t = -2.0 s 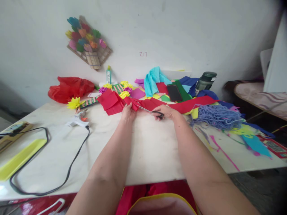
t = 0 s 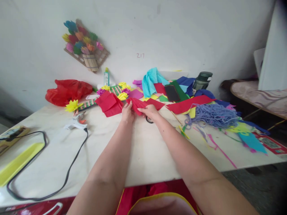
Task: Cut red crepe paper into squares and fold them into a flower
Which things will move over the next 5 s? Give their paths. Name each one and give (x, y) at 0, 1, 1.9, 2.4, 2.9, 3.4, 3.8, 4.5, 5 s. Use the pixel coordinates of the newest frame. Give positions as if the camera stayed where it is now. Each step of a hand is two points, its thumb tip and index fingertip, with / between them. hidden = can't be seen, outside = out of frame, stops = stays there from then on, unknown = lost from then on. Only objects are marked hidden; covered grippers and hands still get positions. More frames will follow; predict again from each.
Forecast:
black-handled scissors: (149, 119) (149, 117) (156, 114) (150, 112) (152, 112) (152, 112) (149, 111) (146, 110) (146, 111)
right hand: (138, 108)/(141, 112) (150, 118)/(149, 113) (158, 117)/(154, 115) (146, 112)/(149, 116) (147, 111)/(151, 116) (146, 112)/(150, 116) (144, 111)/(149, 115) (141, 109)/(143, 112) (140, 109)/(145, 114)

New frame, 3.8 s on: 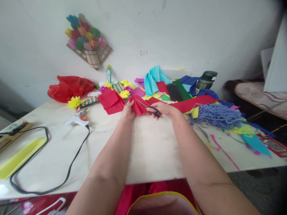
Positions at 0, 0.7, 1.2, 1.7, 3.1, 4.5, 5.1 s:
right hand: (146, 109)/(151, 113) (143, 107)/(145, 111) (142, 107)/(147, 113) (142, 108)/(147, 112) (143, 106)/(145, 110) (142, 108)/(143, 107) (142, 106)/(146, 108)

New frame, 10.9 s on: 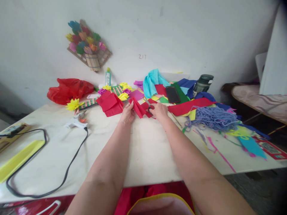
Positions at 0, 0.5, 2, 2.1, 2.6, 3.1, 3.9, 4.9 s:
black-handled scissors: (150, 107) (148, 113) hidden hidden hidden (149, 116) stops
left hand: (134, 102)/(134, 102) (134, 101)/(136, 103) (138, 104)/(139, 104) (138, 102)/(139, 103) (140, 106)/(139, 105) (135, 103)/(134, 106) (131, 103)/(132, 106) (132, 102)/(131, 105)
right hand: (149, 109)/(151, 106) (149, 111)/(149, 110) (142, 105)/(147, 109) (142, 105)/(148, 109) (144, 105)/(150, 109) (148, 102)/(152, 108) (144, 105)/(146, 105) (147, 104)/(146, 102)

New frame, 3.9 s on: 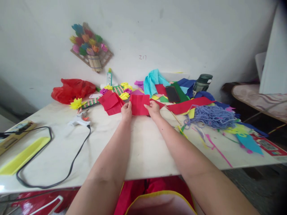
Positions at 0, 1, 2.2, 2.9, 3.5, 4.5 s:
folded red crepe paper piece: (140, 105) (138, 104) (143, 105) (145, 101) (140, 104) (127, 102)
single red crepe paper square: hidden hidden hidden hidden (148, 101) (140, 94)
left hand: (132, 102)/(133, 105) (133, 101)/(132, 104) (134, 101)/(134, 106) (135, 103)/(134, 102) (137, 104)/(133, 99) (127, 103)/(118, 98)
right hand: (144, 103)/(146, 104) (147, 103)/(147, 101) (150, 101)/(151, 104) unknown

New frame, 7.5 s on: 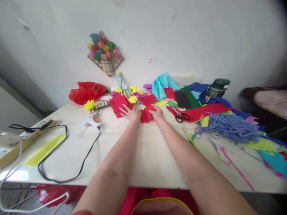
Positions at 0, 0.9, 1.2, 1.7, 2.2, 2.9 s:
folded red crepe paper piece: (148, 114) (150, 113) (154, 115) (157, 117) stops
stack of red crepe paper squares: (120, 105) (132, 107) (140, 116) (140, 124) (141, 124) (139, 122)
left hand: (139, 110)/(135, 106) (144, 117)/(141, 113) (153, 125)/(149, 121) (156, 126)/(152, 124) (151, 126)/(151, 118) (151, 122)/(147, 116)
right hand: (149, 111)/(151, 105) (156, 109)/(155, 104) (159, 109)/(158, 107) (163, 112)/(160, 111) (164, 112)/(161, 111) (161, 115)/(159, 111)

